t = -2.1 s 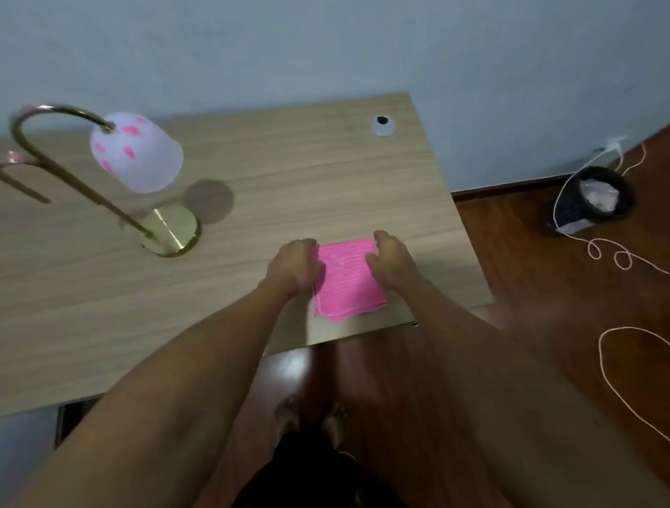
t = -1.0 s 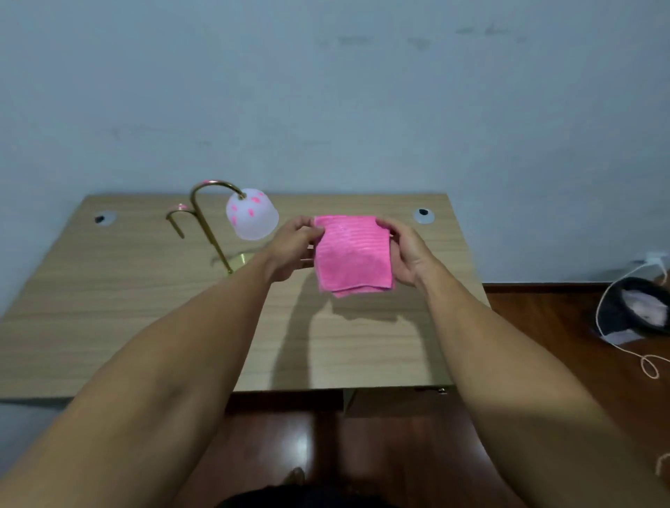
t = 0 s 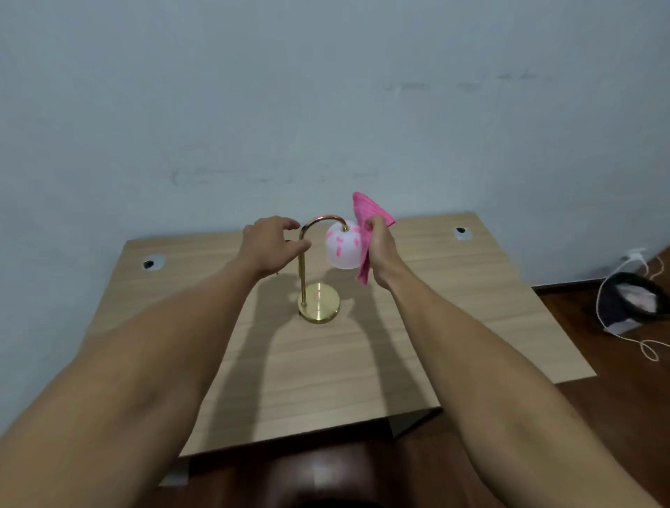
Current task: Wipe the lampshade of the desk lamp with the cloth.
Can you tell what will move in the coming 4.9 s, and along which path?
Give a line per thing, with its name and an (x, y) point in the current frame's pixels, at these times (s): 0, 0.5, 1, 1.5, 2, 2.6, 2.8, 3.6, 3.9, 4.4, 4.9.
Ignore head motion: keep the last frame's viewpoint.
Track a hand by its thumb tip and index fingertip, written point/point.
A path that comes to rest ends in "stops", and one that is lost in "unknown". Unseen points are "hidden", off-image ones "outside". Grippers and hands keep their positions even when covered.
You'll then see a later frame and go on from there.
pink cloth: (367, 225) (363, 234) (362, 235) (360, 237) (355, 236) (350, 231) (361, 238) (360, 242) (364, 248) (342, 247) (347, 245)
left hand: (309, 241)/(298, 227) (303, 238)/(301, 245) stops
right hand: (369, 220)/(350, 228) (363, 227)/(345, 237) (355, 231)/(358, 212) (342, 241)/(367, 227) (337, 240)/(365, 224) (348, 238)/(340, 213) (363, 231)/(345, 233) (345, 247)/(364, 220) (348, 256)/(360, 237) (309, 263)/(321, 231) (332, 262)/(325, 234)

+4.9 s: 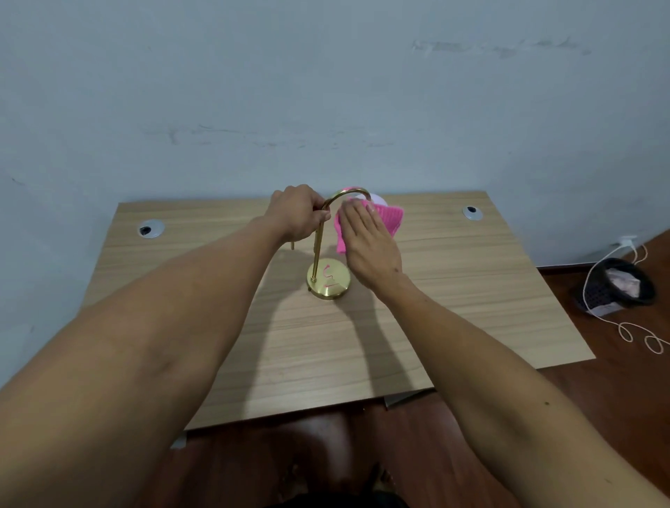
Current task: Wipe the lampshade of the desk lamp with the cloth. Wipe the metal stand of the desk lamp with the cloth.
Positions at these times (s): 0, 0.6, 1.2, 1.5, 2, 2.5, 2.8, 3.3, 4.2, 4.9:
pink cloth: (371, 221) (370, 222) (371, 223) (371, 233) (373, 238) (371, 236) (384, 304) (403, 233) (382, 215) (362, 204)
left hand: (326, 210)/(321, 219) (326, 212)/(325, 220) (326, 213)/(325, 218) (325, 212)/(323, 219) (325, 213)/(322, 220) (325, 213)/(322, 219) (326, 212)/(324, 219) (317, 246)/(285, 207) (293, 236)/(291, 250) (293, 238)/(291, 250)
right hand: (354, 238)/(347, 207) (348, 238)/(342, 209) (344, 241)/(343, 215) (361, 253)/(354, 226) (356, 266)/(354, 238) (351, 268)/(352, 247) (384, 292)/(382, 289) (416, 211)/(404, 202) (384, 224)/(382, 185) (334, 208)/(325, 189)

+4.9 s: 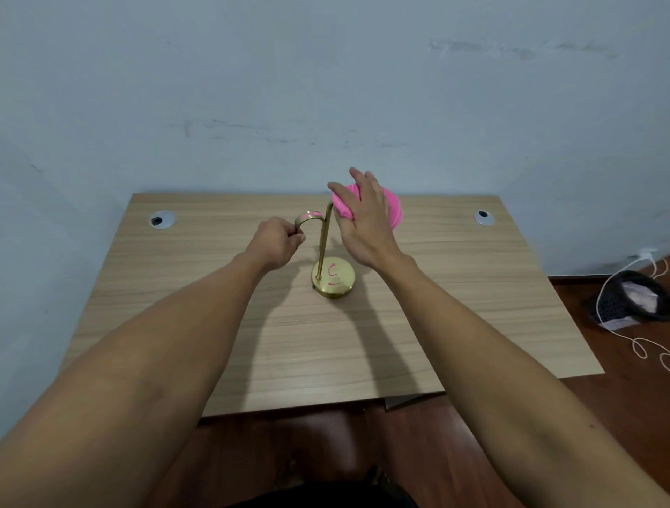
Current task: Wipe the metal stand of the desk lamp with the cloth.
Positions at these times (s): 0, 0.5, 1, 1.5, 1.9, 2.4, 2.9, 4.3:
pink cloth: (368, 205) (368, 209) (364, 205) (364, 211) (344, 218) (344, 230) (341, 209) (360, 196)
right hand: (340, 208)/(333, 188) (341, 215)/(338, 185) (342, 224)/(334, 194) (339, 231)/(347, 185) (327, 246)/(332, 203) (373, 218)/(360, 216) (347, 198)/(333, 207) (348, 203)/(366, 173)

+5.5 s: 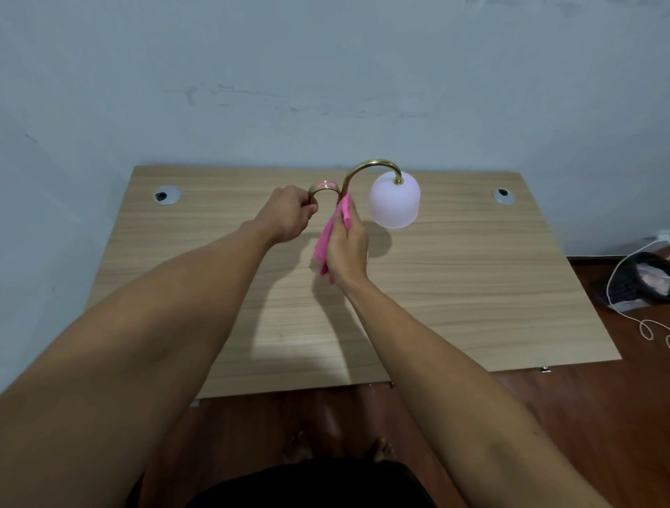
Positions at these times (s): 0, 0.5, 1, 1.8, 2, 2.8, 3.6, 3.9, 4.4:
pink cloth: (331, 236) (331, 192) (328, 197) (331, 196) (330, 196) (326, 191) (332, 194) (338, 200) (343, 204)
left hand: (310, 208)/(311, 218) (316, 217)/(318, 219) (302, 226)/(303, 235) (299, 222)/(301, 232) (298, 224)/(302, 233) (301, 222)/(303, 234) (317, 221)/(318, 225) (297, 222)/(304, 233) (317, 218)/(318, 217)
right hand: (342, 216)/(337, 199) (325, 215)/(332, 181) (313, 223)/(310, 193) (321, 228)/(315, 198) (320, 230)/(314, 201) (325, 227)/(320, 201) (344, 229)/(330, 194) (317, 227)/(308, 212) (354, 217)/(345, 193)

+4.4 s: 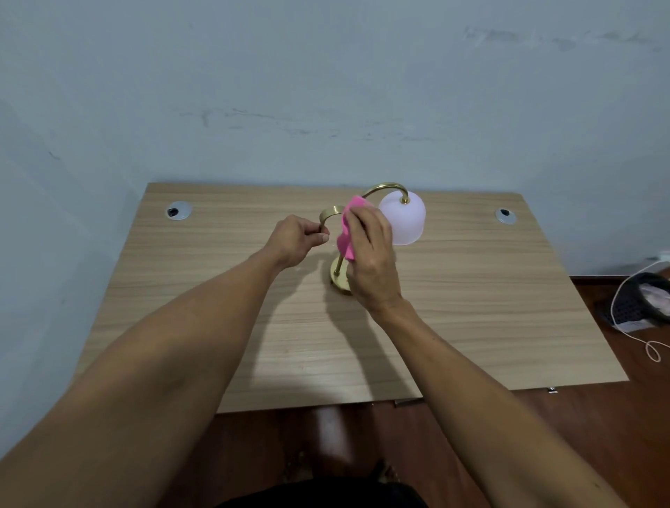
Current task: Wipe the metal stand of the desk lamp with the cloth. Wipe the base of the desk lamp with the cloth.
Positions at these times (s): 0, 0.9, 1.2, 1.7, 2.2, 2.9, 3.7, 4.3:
pink cloth: (352, 225) (334, 252) (328, 251) (336, 246) (334, 246) (332, 226) (339, 216) (366, 303)
left hand: (325, 238)/(326, 237) (322, 241)/(325, 243) (316, 239)/(317, 249) (323, 237)/(326, 242) (321, 240)/(318, 249) (319, 239)/(316, 251) (313, 242)/(310, 250) (324, 247)/(323, 244)
right hand: (362, 238)/(354, 215) (345, 239)/(340, 233) (347, 237)/(343, 228) (360, 241)/(358, 230) (355, 231)/(340, 225) (332, 231)/(317, 233) (331, 243)/(326, 207) (392, 286)/(377, 273)

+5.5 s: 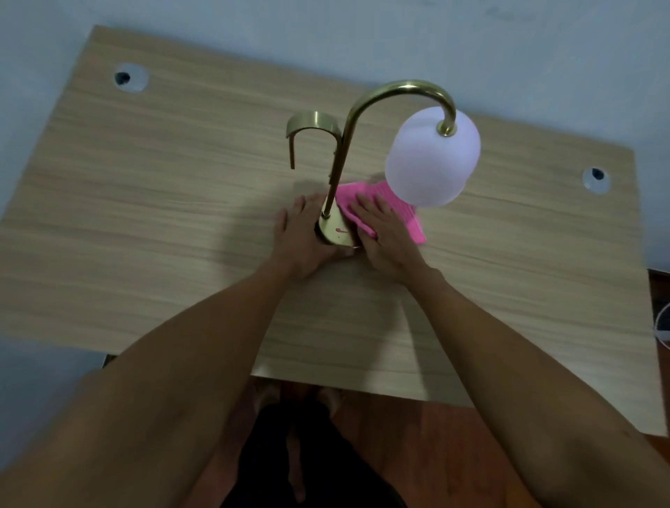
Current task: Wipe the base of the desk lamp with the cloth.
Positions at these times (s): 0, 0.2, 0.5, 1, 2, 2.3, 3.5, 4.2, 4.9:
pink cloth: (379, 209) (367, 206) (373, 208) (369, 217) (370, 217) (370, 216) (370, 203) (344, 261) (364, 233)
left hand: (354, 250)/(322, 192) (356, 249)/(319, 193) (352, 249)/(320, 193) (353, 248)/(319, 193) (332, 252)/(321, 195) (341, 204)/(330, 192) (340, 177)/(338, 180) (344, 181)/(339, 183) (346, 180)/(340, 182)
right hand: (359, 226)/(352, 202) (346, 233)/(335, 206) (355, 228)/(343, 205) (358, 243)/(340, 222) (362, 243)/(342, 222) (358, 244)/(337, 220) (345, 222)/(330, 204) (323, 276)/(320, 253) (338, 249)/(338, 218)

